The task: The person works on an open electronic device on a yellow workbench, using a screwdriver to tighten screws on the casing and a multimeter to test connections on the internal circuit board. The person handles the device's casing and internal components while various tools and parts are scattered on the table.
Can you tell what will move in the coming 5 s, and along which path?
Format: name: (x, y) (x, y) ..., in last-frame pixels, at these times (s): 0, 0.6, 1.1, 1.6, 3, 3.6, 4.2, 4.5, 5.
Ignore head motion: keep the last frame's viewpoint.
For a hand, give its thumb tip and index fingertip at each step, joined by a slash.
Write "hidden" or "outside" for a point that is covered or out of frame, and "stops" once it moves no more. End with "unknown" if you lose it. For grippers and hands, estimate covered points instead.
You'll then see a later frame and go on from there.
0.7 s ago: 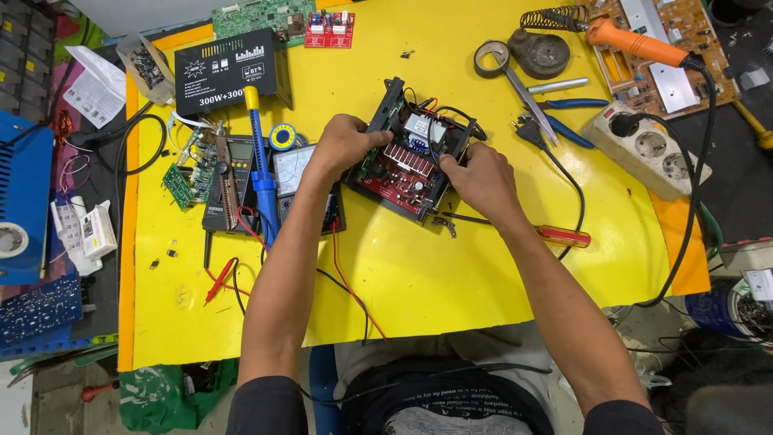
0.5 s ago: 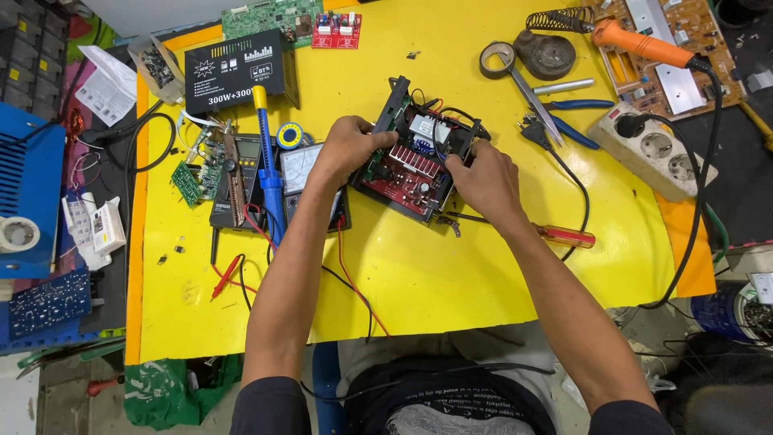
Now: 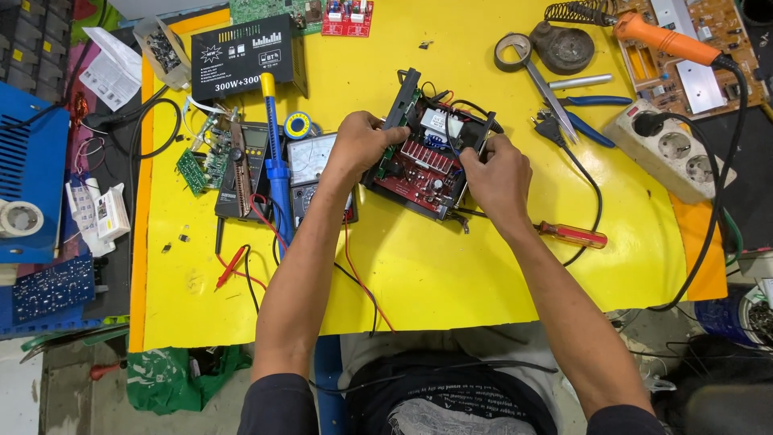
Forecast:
open black amplifier chassis with red circuit board: (430, 150) (429, 151) (430, 150) (444, 148) (456, 147) (437, 147) stops
red-handled screwdriver: (540, 228) (540, 228) (540, 228) (572, 222) (585, 208) (570, 237) (562, 238) (550, 240) (555, 231)
left hand: (405, 133)/(384, 130) (402, 131)/(381, 132) (414, 128)/(387, 127) (432, 125)/(410, 123) (420, 147)/(414, 129) (451, 216)/(442, 202) (447, 213)/(444, 210) stops
right hand: (472, 152)/(483, 147) (474, 145)/(484, 143) (486, 179)/(481, 164) (548, 228)/(554, 217) (547, 221)/(563, 200) (541, 251)/(549, 237) (533, 253)/(541, 241) (531, 246)/(532, 245) (535, 239)/(541, 227)

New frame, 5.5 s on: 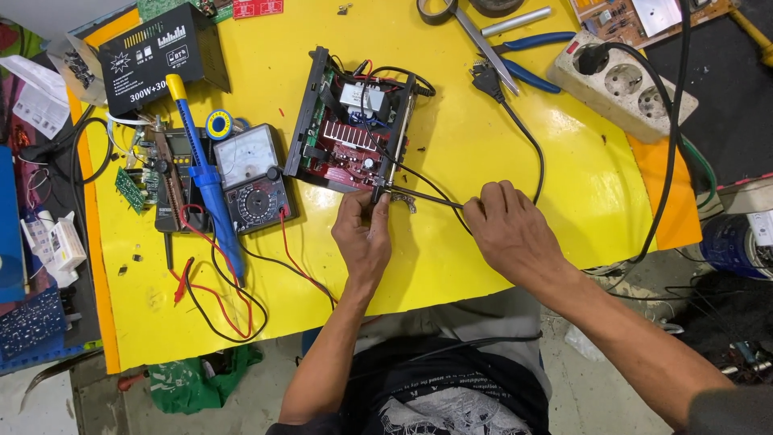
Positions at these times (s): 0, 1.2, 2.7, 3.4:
right hand: (473, 213)/(481, 216) (451, 201)/(458, 200) (419, 195)/(437, 195) (407, 191)/(431, 191)

